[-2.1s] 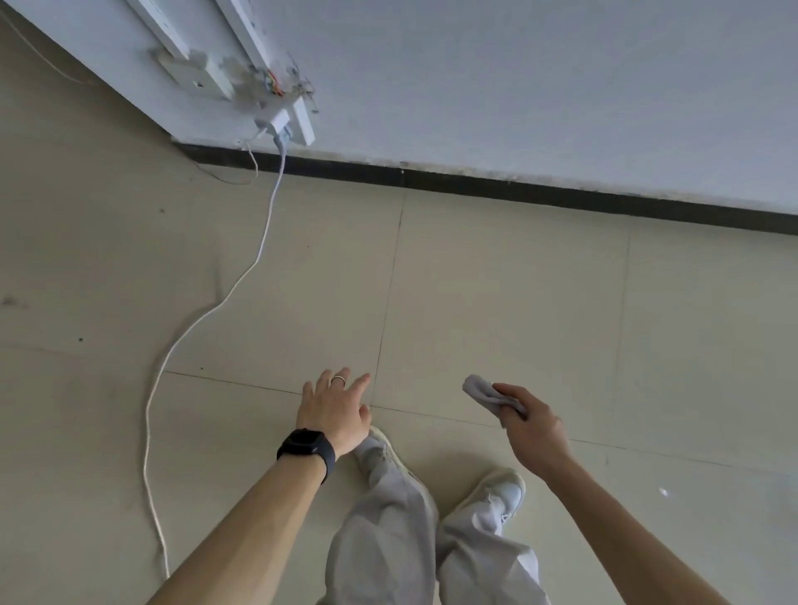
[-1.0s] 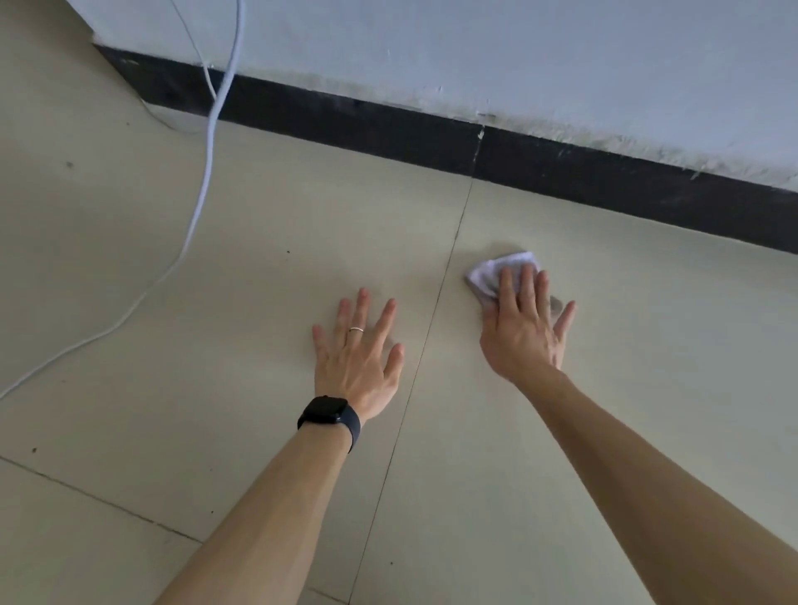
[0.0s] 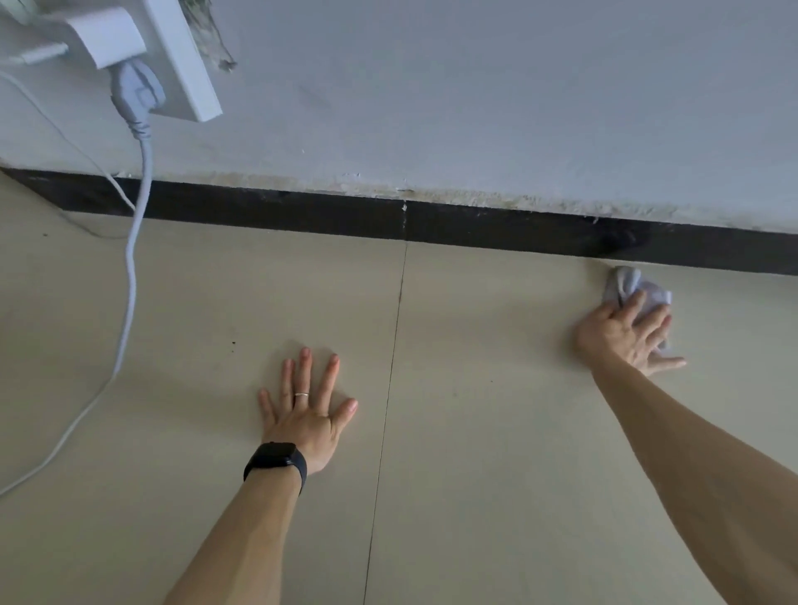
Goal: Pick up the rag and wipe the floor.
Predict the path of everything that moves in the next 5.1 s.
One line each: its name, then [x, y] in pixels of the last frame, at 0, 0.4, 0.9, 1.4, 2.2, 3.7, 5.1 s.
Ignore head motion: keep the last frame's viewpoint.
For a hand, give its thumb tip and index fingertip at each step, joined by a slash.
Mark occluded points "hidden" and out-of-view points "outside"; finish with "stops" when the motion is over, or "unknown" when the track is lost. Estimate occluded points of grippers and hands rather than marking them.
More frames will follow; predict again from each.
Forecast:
small light gray rag: [638, 297] [456, 393] outside outside outside outside [286, 307]
left hand: [350, 397]/[329, 355] [348, 395]/[329, 356] [596, 478]/[551, 395] [603, 480]/[553, 390] [564, 585]/[572, 533] outside/[157, 598] [291, 438]/[268, 397]
right hand: [611, 305]/[635, 293] [465, 424]/[447, 387] outside outside outside outside [291, 327]/[280, 295]

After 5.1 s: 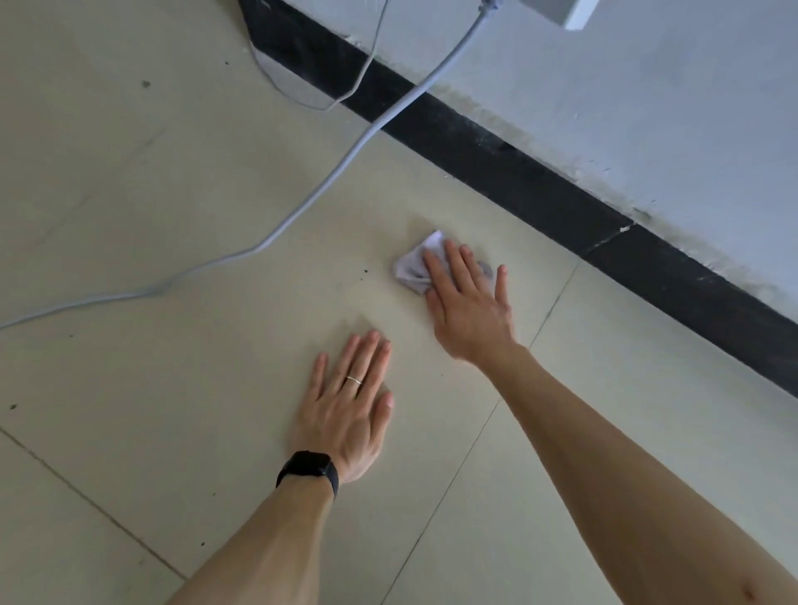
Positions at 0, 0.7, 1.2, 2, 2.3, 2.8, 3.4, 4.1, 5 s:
small light gray rag: [436, 264] [575, 438] outside outside outside outside hidden hidden hidden
left hand: [382, 395]/[377, 344] [379, 388]/[377, 338] [474, 488]/[482, 437] outside/[537, 580] outside outside unknown
right hand: [432, 288]/[434, 248] [546, 464]/[574, 427] outside outside outside unknown

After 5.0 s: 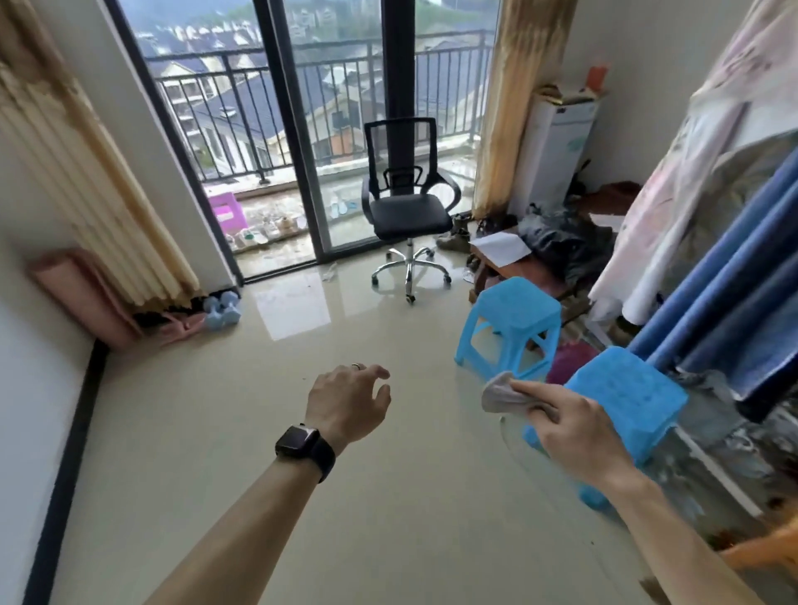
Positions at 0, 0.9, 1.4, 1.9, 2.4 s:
small light gray rag: [510, 395] [543, 285] [537, 265] [541, 274] [532, 299]
left hand: [389, 383]/[389, 370] [485, 259]/[486, 258] [496, 242]/[498, 245] [513, 257]/[517, 259] [517, 294]/[525, 286]
right hand: [532, 410]/[509, 384] [554, 291]/[546, 282] [544, 268]/[540, 264] [543, 276]/[545, 275] [525, 306]/[536, 301]

